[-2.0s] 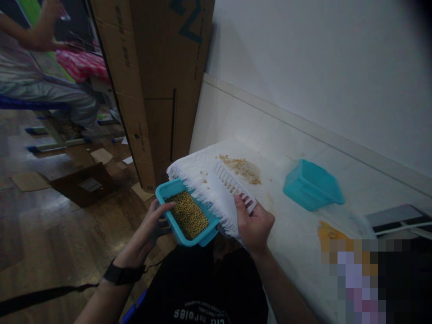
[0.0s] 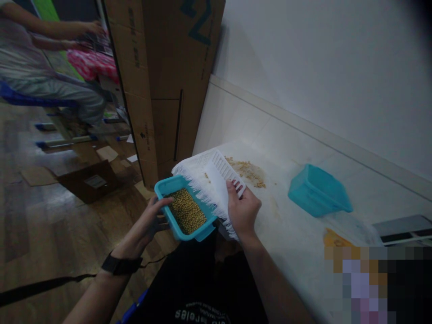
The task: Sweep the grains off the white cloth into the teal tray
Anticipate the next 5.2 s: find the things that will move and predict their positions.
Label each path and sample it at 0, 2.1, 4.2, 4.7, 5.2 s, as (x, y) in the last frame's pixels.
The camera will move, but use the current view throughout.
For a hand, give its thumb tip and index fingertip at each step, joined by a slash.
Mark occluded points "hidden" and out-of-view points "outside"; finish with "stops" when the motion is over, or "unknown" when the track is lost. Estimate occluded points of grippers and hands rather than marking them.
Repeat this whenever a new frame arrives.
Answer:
teal tray of grains: (186, 210) (196, 220) (210, 234) (214, 238) (216, 239)
white slotted plastic scraper: (224, 178) (262, 174) (259, 192) (266, 194) (270, 198)
left hand: (175, 197)/(169, 195) (187, 206)/(181, 202) (203, 220)/(193, 213) (206, 223)/(197, 215) (206, 225)/(198, 217)
right hand: (230, 181)/(228, 189) (266, 176)/(266, 177) (266, 196)/(262, 194) (277, 198)/(273, 198) (279, 198)/(277, 199)

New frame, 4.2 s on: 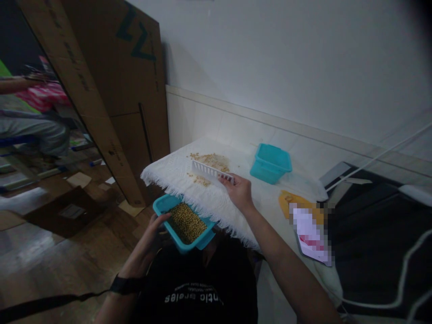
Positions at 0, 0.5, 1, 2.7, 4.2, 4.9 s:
white slotted plastic scraper: (213, 175) (218, 175) (223, 178) (223, 181) (225, 182) (226, 182)
right hand: (217, 176)/(217, 176) (224, 175)/(226, 177) (227, 175)/(231, 177) (230, 178)/(232, 177) (232, 179)/(235, 178) (234, 179)/(236, 177)

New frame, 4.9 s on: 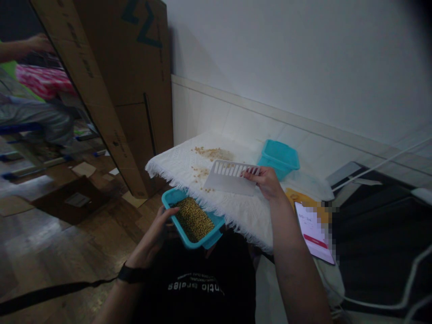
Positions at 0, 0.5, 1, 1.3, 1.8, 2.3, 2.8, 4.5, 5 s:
white slotted plastic scraper: (232, 177) (233, 179) (231, 182) (231, 180) (235, 185) (231, 181) (227, 179) (225, 174) (221, 174)
right hand: (241, 175)/(242, 173) (242, 176)/(243, 174) (241, 180)/(243, 176) (239, 178)/(241, 174) (244, 180)/(245, 177) (239, 178)/(241, 174) (234, 176)/(236, 173) (230, 171)/(232, 170) (225, 171)/(227, 170)

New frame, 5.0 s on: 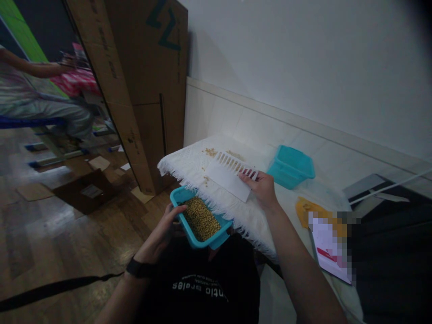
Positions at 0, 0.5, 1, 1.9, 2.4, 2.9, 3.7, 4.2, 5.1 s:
teal tray of grains: (201, 218) (200, 218) (200, 218) (192, 211) (191, 210) (188, 207) (186, 208) (188, 209) (192, 212)
white slotted plastic scraper: (232, 176) (229, 176) (226, 177) (221, 178) (228, 186) (225, 187) (246, 176) (241, 179) (234, 179)
left hand: (187, 205)/(183, 204) (187, 205)/(183, 203) (187, 205)/(182, 202) (180, 201)/(174, 200) (179, 199)/(173, 197) (176, 197)/(171, 196) (174, 198)/(169, 197) unknown
right hand: (237, 174)/(239, 173) (234, 175)/(235, 173) (231, 176)/(232, 174) (228, 180)/(228, 181) (234, 186)/(234, 191) (230, 190)/(231, 194) (250, 175)/(251, 178) (246, 180)/(247, 183) (239, 181)/(241, 182)

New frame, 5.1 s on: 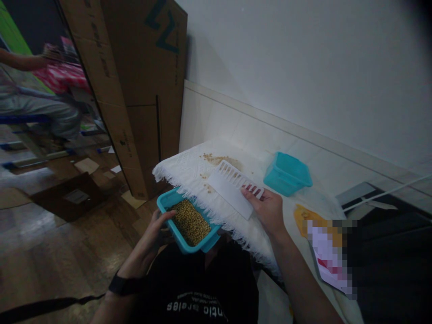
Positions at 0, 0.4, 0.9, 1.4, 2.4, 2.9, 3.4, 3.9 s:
white slotted plastic scraper: (235, 188) (229, 190) (228, 189) (224, 189) (216, 196) (238, 187) (239, 186) (220, 178)
right hand: (241, 190)/(241, 190) (235, 191)/(235, 194) (233, 190)/(233, 191) (231, 190)/(230, 192) (224, 199)/(222, 201) (244, 189)/(244, 190) (246, 185)/(247, 188) (227, 178)/(225, 181)

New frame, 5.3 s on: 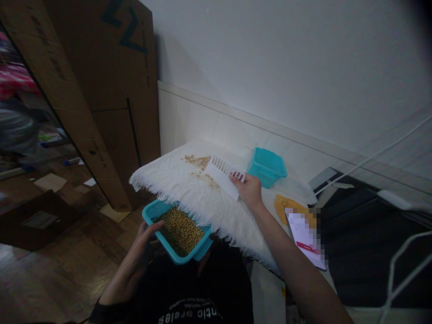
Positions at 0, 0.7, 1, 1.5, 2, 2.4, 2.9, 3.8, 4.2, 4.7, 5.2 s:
white slotted plastic scraper: (225, 177) (229, 184) (225, 186) (224, 190) (224, 190) (219, 190) (217, 188) (229, 196) (227, 208) (221, 208) (217, 209)
right hand: (230, 174)/(231, 180) (235, 185)/(235, 188) (231, 188)/(232, 193) (231, 192)/(231, 195) (232, 194)/(231, 194) (226, 192)/(226, 193) (223, 190)/(224, 192) (235, 199)/(235, 200) (232, 211)/(233, 216) (227, 210)/(227, 218) (224, 212)/(223, 219)

